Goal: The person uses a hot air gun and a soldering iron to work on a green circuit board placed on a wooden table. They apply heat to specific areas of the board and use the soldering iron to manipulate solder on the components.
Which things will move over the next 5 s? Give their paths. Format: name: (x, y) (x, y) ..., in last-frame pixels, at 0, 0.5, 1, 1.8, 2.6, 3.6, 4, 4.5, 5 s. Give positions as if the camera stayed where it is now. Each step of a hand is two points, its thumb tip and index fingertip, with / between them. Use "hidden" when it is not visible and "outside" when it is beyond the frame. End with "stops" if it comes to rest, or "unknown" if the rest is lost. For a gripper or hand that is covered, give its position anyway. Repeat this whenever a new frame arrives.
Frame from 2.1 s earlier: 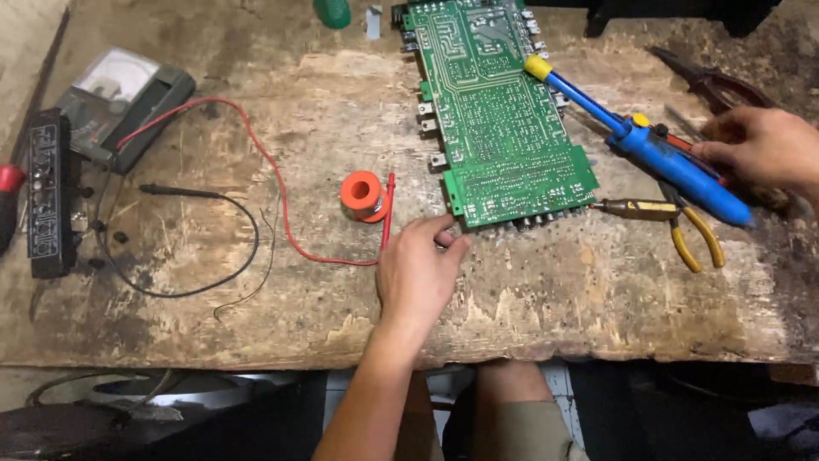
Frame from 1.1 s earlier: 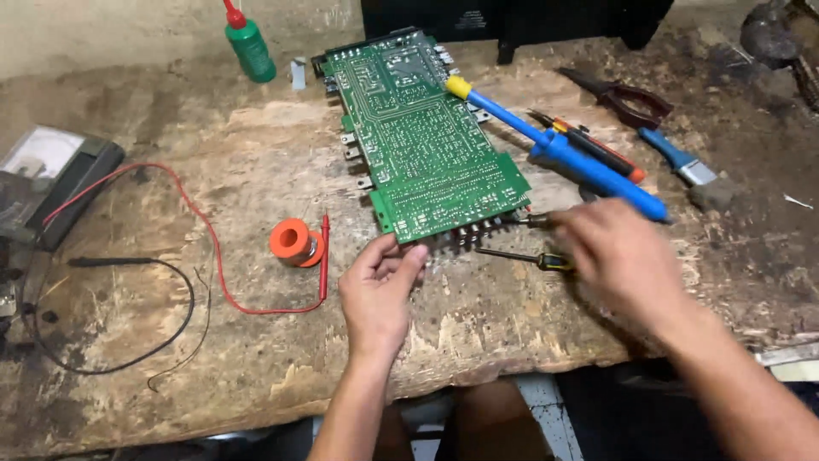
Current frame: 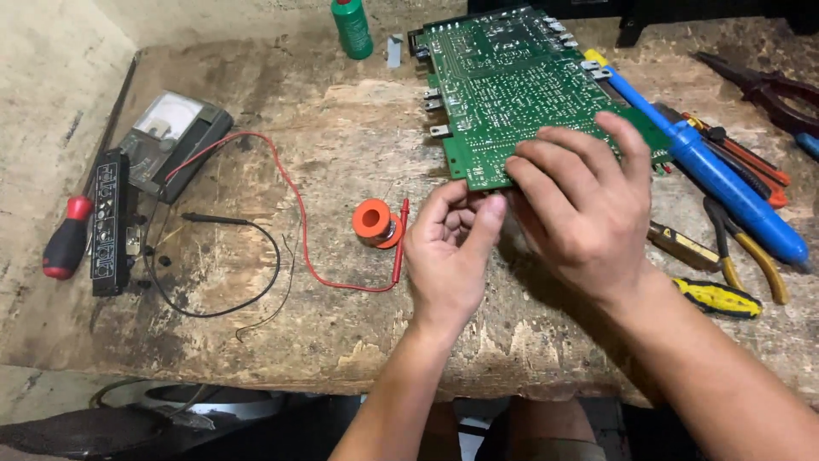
green circuit board: (525, 100) (516, 98) (510, 102) (508, 107) (500, 142) stops
amber-handled screwdriver: (676, 243) (676, 243) (676, 243) (676, 243) (676, 243) (566, 285) (518, 295) (497, 302) (491, 301)
left hand: (497, 206)/(486, 195) (471, 204)/(473, 194) (471, 208)/(473, 198) (476, 227)/(471, 212) (472, 266)/(473, 261) (472, 268)/(479, 278) stops
right hand: (503, 184)/(508, 165) (496, 190)/(496, 167) (491, 201)/(491, 180) (496, 208)/(492, 193) (490, 262)/(489, 251) (580, 313)/(563, 263) (530, 321)/(513, 274) (512, 324)/(497, 275) (505, 326)/(488, 275)

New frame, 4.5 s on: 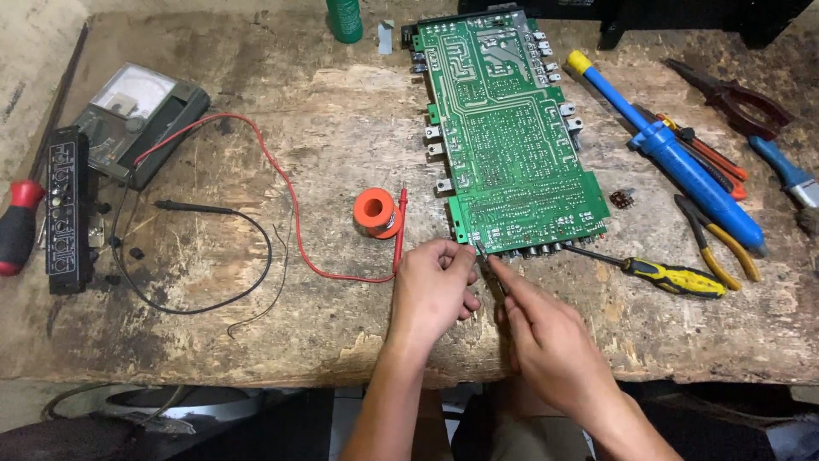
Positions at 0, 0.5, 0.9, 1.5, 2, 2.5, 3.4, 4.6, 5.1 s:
green circuit board: (502, 134) (501, 132) (503, 131) (502, 126) (507, 132) (518, 130) stops
amber-handled screwdriver: (495, 284) (490, 283) (515, 269) (497, 272) (592, 290) (573, 287) (510, 279) (676, 231) (676, 231)
left hand: (469, 253)/(474, 260) (466, 253)/(474, 258) (468, 246)/(474, 259) (469, 242)/(473, 258) (468, 244)/(467, 250) (486, 240)/(484, 244) (496, 240)/(500, 255) (480, 244)/(476, 244) (493, 261)/(464, 235)
right hand: (510, 305)/(494, 259) (504, 307)/(485, 258) (524, 299)/(513, 254) (511, 300)/(497, 251) (606, 318)/(575, 266) (583, 316)/(573, 265) (520, 309)/(516, 255) (769, 176)/(786, 139) outside

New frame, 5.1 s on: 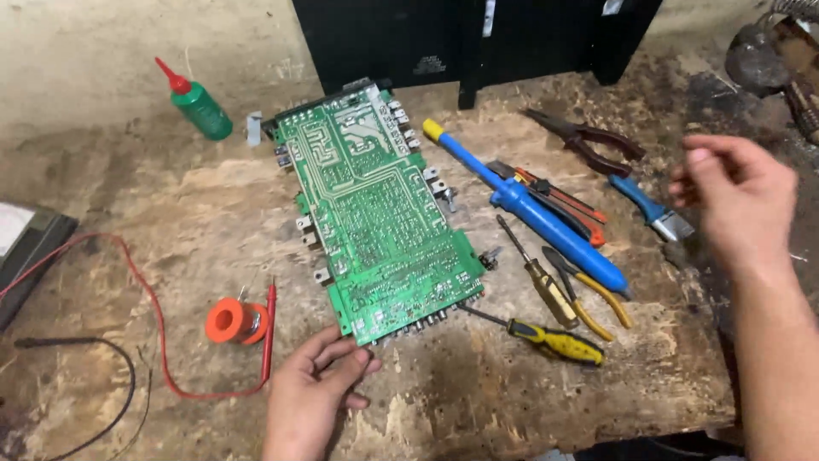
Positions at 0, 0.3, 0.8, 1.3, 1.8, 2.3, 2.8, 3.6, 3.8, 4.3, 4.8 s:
green circuit board: (374, 211) (372, 219) (354, 214) (349, 219) (352, 225) (347, 223) (345, 225) (349, 232) stops
left hand: (363, 357)/(342, 327) (385, 349)/(361, 321) (357, 356)/(327, 317) (345, 340)/(362, 337) (351, 346)/(366, 332) (362, 363)/(358, 340) (355, 359)/(348, 336) (354, 369)/(344, 348) (349, 374)/(343, 358) (351, 374)/(341, 358) (331, 385)/(346, 379)
right hand: (692, 151)/(686, 146) (516, 289)/(515, 254) (370, 339)/(358, 308) (362, 349)/(347, 317) (369, 361)/(354, 325) (363, 354)/(351, 324) (363, 354)/(349, 327) (358, 363)/(347, 338) (359, 369)/(347, 344) (358, 369)/(345, 345) (371, 383)/(363, 343)

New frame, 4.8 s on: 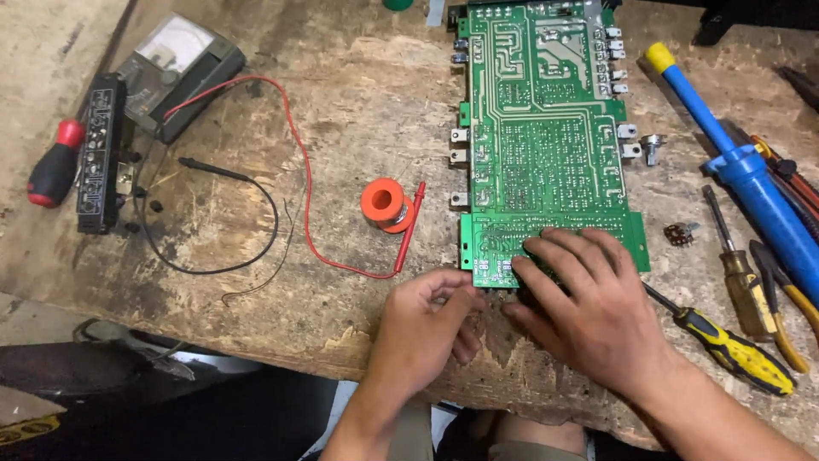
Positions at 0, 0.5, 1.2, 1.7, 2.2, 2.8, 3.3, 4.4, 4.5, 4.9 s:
green circuit board: (544, 143) (540, 143) (526, 156) (541, 156) (539, 149) stops
blue desoldering pump with yellow cap: (741, 172) (741, 172) (741, 172) (741, 172) (784, 159) outside outside (278, 181) (291, 176) (280, 198)
orange-handled soldering iron: hidden hidden outside outside outside (735, 426) outside (788, 193) (699, 240) (652, 254)
left hand: (471, 290)/(484, 291) (472, 289)/(481, 291) (449, 286)/(450, 295) (458, 275)/(458, 307) (585, 360)/(580, 361) outside/(529, 442) outside/(548, 455) (294, 164)/(282, 123) (236, 185)/(292, 119) (230, 239)/(289, 150)
right hand: (508, 304)/(516, 261) (642, 326)/(661, 272) outside outside (811, 249)/outside outside outside outside (788, 194)/(770, 171) (727, 230)/(679, 230)

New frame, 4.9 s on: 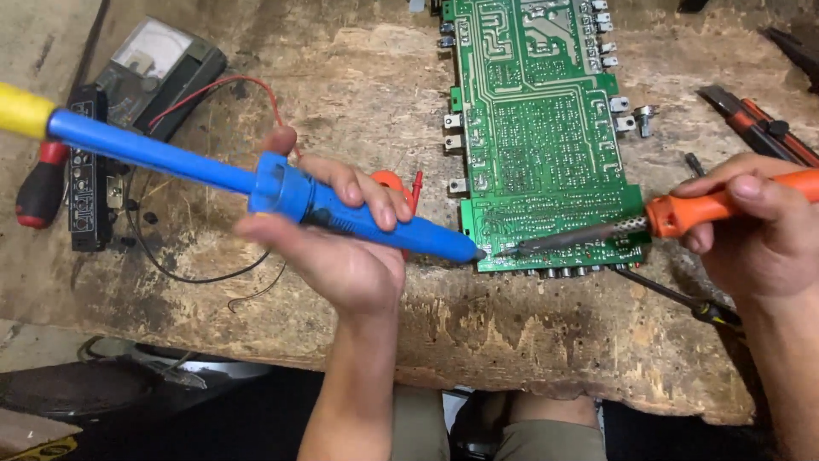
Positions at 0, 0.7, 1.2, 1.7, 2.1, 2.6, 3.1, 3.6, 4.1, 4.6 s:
blue desoldering pump with yellow cap: (287, 190) (310, 206) (325, 212) (246, 284) (429, 301) outside (770, 171) stops
orange-handled soldering iron: (665, 216) (651, 215) (647, 216) (733, 191) (636, 300) outside (755, 356) (611, 381) stops
left hand: (247, 231)/(295, 137) (263, 258)/(313, 151) (282, 263)/(333, 159) (207, 372)/(241, 220) (403, 376)/(454, 248) (503, 289)/(498, 269) (505, 272)/(488, 256) (484, 260)/(487, 264) (484, 260)/(483, 261) (483, 258)/(482, 258)
right hand: (738, 186)/(688, 191) (714, 184)/(673, 189) (707, 186)/(666, 191) (756, 177)/(761, 165) (607, 383)/(611, 341) outside (759, 391)/(726, 358) (614, 397)/(622, 380) (609, 395)/(612, 383) (618, 390)/(619, 378)

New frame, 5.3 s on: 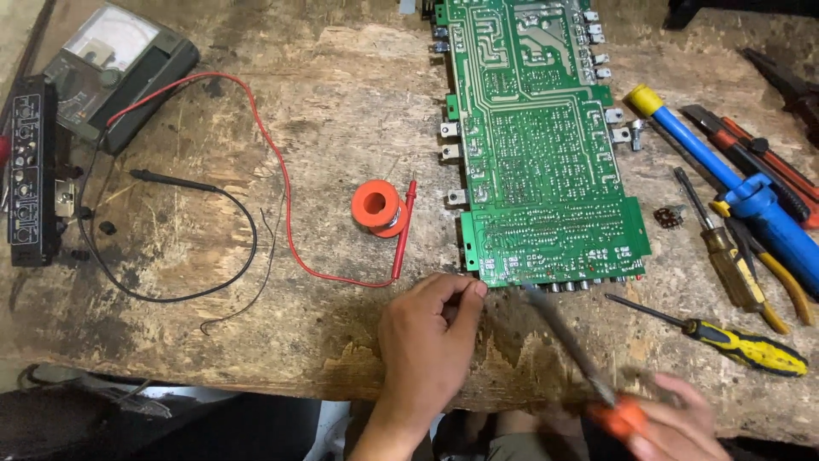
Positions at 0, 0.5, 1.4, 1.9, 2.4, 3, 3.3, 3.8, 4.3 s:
blue desoldering pump with yellow cap: (755, 201) (755, 201) (530, 372) (469, 349) (392, 320) (293, 213) (301, 219) (307, 226) (332, 252)
orange-handled soldering iron: (621, 416) (688, 391) outside outside (729, 197) (666, 246) (659, 247) (656, 243) (652, 244)
left hand: (482, 291)/(483, 289) (480, 287)/(481, 288) (647, 420)/(606, 384) outside/(512, 453) (371, 422)/(452, 317) (251, 273)/(317, 156) (257, 282)/(323, 161) (260, 294)/(329, 170) (335, 299)/(366, 218)
right hand: (632, 437)/(621, 418) (692, 446)/(689, 415) outside outside outside/(766, 183) (731, 228)/(686, 222) (718, 224)/(675, 223) (719, 219)/(673, 218) (713, 224)/(670, 222)

